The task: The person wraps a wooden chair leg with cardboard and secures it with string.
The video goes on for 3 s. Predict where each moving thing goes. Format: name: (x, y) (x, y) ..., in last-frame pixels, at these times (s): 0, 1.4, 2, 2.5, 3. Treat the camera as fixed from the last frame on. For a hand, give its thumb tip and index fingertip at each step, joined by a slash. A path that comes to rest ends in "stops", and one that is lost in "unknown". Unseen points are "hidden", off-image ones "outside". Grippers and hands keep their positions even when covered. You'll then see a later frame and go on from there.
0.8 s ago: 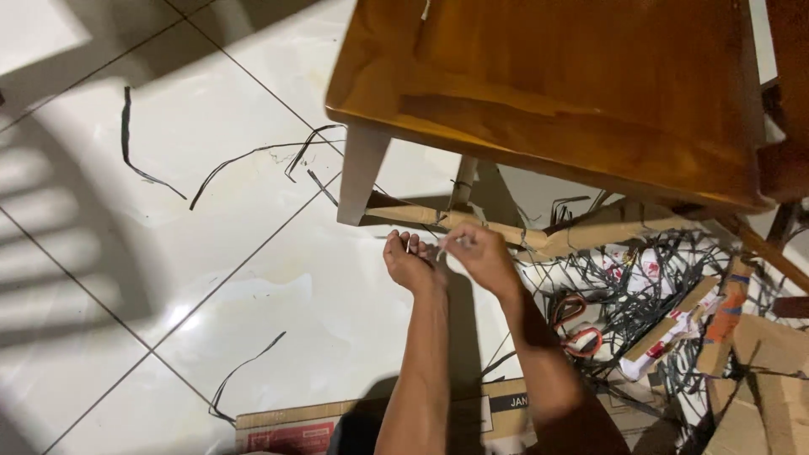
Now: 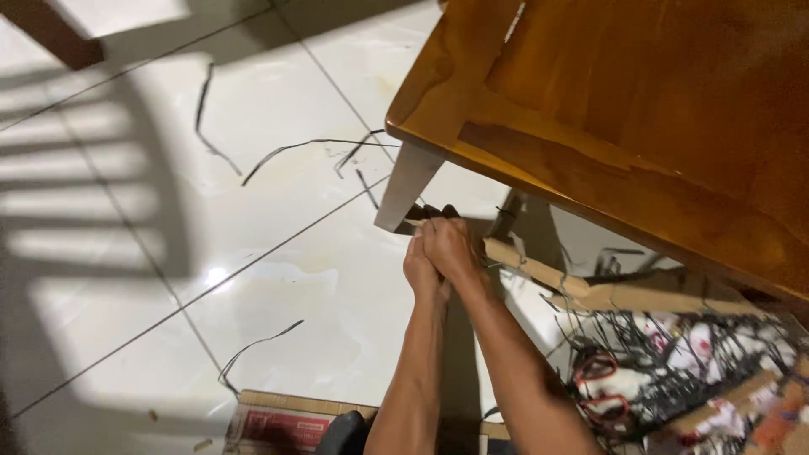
left hand: (420, 233)/(420, 223) (409, 234)/(407, 235) (413, 238)/(415, 240) stops
right hand: (425, 223)/(437, 224) (424, 231)/(425, 227) (419, 249)/(413, 249) (425, 237)/(421, 237) (439, 259)/(445, 264)

